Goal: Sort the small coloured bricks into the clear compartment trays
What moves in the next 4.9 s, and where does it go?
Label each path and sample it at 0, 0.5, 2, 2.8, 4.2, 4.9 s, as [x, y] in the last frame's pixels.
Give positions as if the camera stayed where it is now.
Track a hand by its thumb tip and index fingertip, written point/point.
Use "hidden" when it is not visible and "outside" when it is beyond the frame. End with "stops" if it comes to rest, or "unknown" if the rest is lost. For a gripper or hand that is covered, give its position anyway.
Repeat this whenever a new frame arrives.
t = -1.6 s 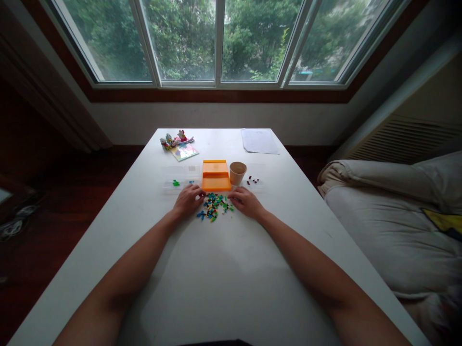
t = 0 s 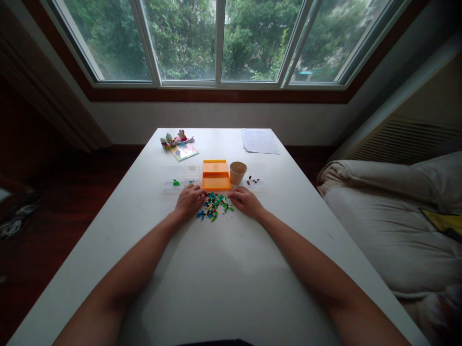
right hand: [232, 199]/[228, 199] [232, 199]/[228, 199] [232, 207]/[229, 206] [249, 183]/[248, 182] [240, 192]/[237, 191] [240, 193]/[237, 192]

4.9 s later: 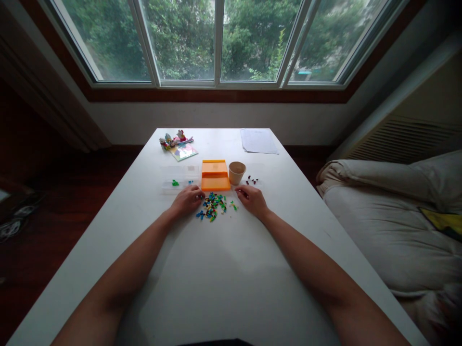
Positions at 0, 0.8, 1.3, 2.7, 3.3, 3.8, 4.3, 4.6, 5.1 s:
left hand: [199, 200]/[205, 200] [196, 190]/[198, 188] [178, 182]/[178, 180] [201, 197]/[202, 199] [193, 185]/[194, 186] [186, 183]/[188, 182] [186, 186]/[189, 185] [188, 186]/[189, 187] [187, 197]/[187, 195]
right hand: [239, 192]/[235, 192] [238, 193]/[235, 192] [238, 194]/[235, 193] [232, 200]/[228, 198] stops

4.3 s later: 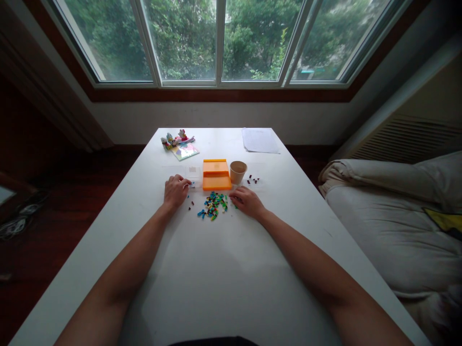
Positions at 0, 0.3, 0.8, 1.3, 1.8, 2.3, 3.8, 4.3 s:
left hand: [188, 185]/[191, 184] [189, 185]/[190, 186] [189, 196]/[188, 194] [192, 191]/[192, 191] [191, 184]/[192, 183] [194, 188]/[196, 189] [190, 208]/[193, 206] [199, 204]/[203, 203]
right hand: [232, 198]/[229, 198] [232, 198]/[230, 199] [232, 199]/[230, 198] [233, 198]/[230, 198] [231, 199]/[228, 200] [229, 207]/[225, 207] [252, 184]/[248, 183] [249, 185]/[245, 183]

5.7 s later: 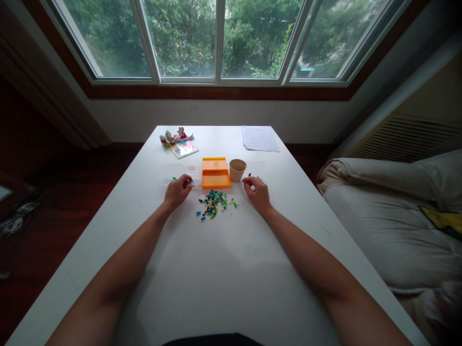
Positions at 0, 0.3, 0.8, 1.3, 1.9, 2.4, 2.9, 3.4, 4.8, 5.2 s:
small blue brick: [203, 218] [203, 218] hidden hidden hidden [199, 201] [199, 200] [199, 199] hidden hidden
left hand: [191, 185]/[192, 182] [189, 183]/[192, 176] [206, 217]/[201, 213] [199, 212]/[198, 211] [202, 209]/[202, 205] [199, 202]/[200, 201] [194, 203]/[198, 202] [196, 198]/[198, 200] [212, 217]/[213, 217] [214, 217]/[214, 218]

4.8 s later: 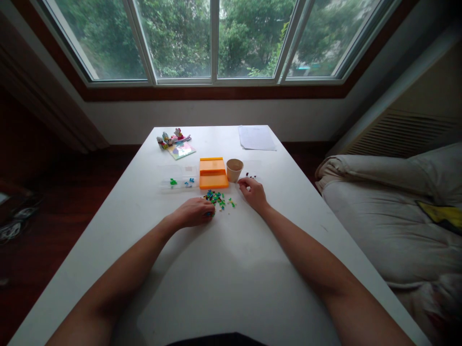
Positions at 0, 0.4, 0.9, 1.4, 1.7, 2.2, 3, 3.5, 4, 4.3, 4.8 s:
small green brick: hidden hidden [210, 206] [169, 178] [172, 179] hidden hidden hidden hidden hidden hidden
left hand: [209, 217]/[211, 217] [211, 217]/[211, 218] [209, 206]/[209, 208] [169, 178]/[169, 177] [173, 180]/[174, 178] [191, 192]/[195, 190] [201, 199]/[203, 198] stops
right hand: [242, 185]/[238, 184] [242, 185]/[238, 184] [241, 185]/[238, 184] [242, 185]/[238, 184] [241, 186]/[238, 184] [232, 196]/[231, 196] [223, 203]/[220, 202] [214, 210]/[211, 209] [218, 208]/[214, 208] [221, 207]/[216, 206] [218, 207]/[217, 206]

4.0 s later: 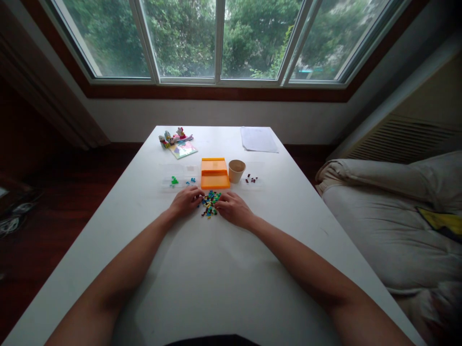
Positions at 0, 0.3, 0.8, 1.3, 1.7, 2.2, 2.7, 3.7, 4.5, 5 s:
tiny pale brick: hidden hidden hidden [227, 185] [240, 163] hidden hidden hidden hidden hidden
tiny pale brick: hidden hidden hidden hidden hidden hidden hidden hidden [225, 186] [238, 164]
right hand: [220, 208]/[216, 209] [223, 208]/[218, 206] [220, 208]/[219, 206] [229, 187]/[227, 187] [244, 163]/[242, 162] [235, 188]/[230, 188] [226, 201]/[224, 201] [219, 202]/[219, 203] [227, 188]/[225, 190] [241, 165]/[240, 164]

